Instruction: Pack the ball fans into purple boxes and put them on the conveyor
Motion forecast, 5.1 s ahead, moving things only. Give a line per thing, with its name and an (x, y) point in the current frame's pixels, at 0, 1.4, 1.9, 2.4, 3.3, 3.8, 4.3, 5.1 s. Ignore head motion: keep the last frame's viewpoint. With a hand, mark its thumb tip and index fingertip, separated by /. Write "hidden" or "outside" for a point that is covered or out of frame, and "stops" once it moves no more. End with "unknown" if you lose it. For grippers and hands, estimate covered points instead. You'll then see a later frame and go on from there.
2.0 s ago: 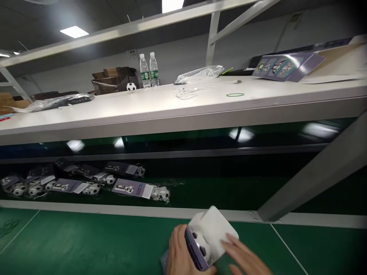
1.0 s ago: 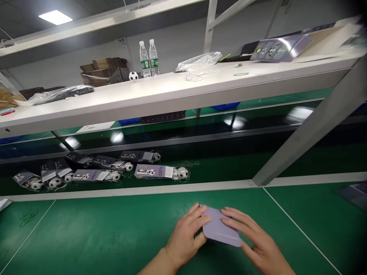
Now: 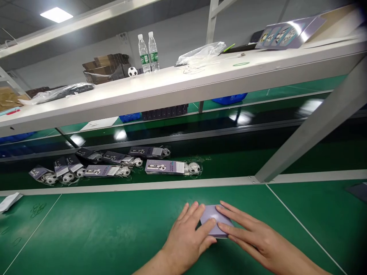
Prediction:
purple box with ball fan: (166, 167) (166, 167) (187, 162) (194, 175) (215, 214) (206, 238) outside outside
left hand: (217, 243)/(214, 221) (218, 235)/(219, 226) (195, 176)/(192, 159) (203, 184)/(201, 167) (201, 212)/(197, 201) unknown

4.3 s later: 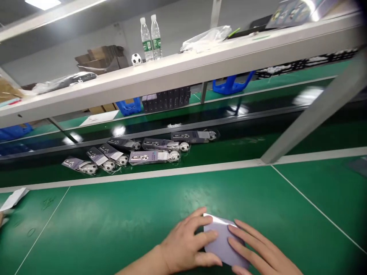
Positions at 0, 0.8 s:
left hand: (225, 273)/(218, 233) (231, 273)/(230, 240)

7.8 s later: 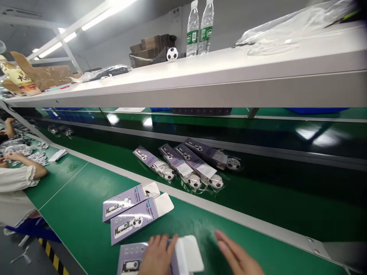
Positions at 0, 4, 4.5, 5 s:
purple box with ball fan: (154, 258) hidden (165, 190) (165, 190)
purple box with ball fan: (208, 152) hidden (218, 205) (217, 210)

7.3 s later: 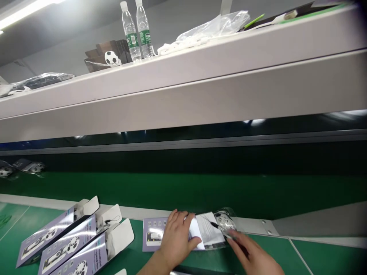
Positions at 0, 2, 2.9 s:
purple box with ball fan: (179, 233) (191, 240) (186, 239)
left hand: (200, 240)/(195, 216) (175, 234)/(178, 215) (178, 257)/(184, 240)

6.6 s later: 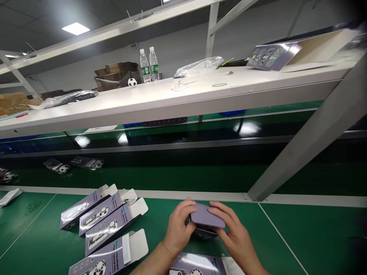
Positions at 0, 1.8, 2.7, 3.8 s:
purple box with ball fan: (201, 267) hidden (218, 247) (219, 246)
purple box with ball fan: (206, 220) outside hidden hidden
right hand: (214, 220)/(207, 208) outside/(359, 233) (226, 244)/(217, 224) (236, 264)/(226, 249)

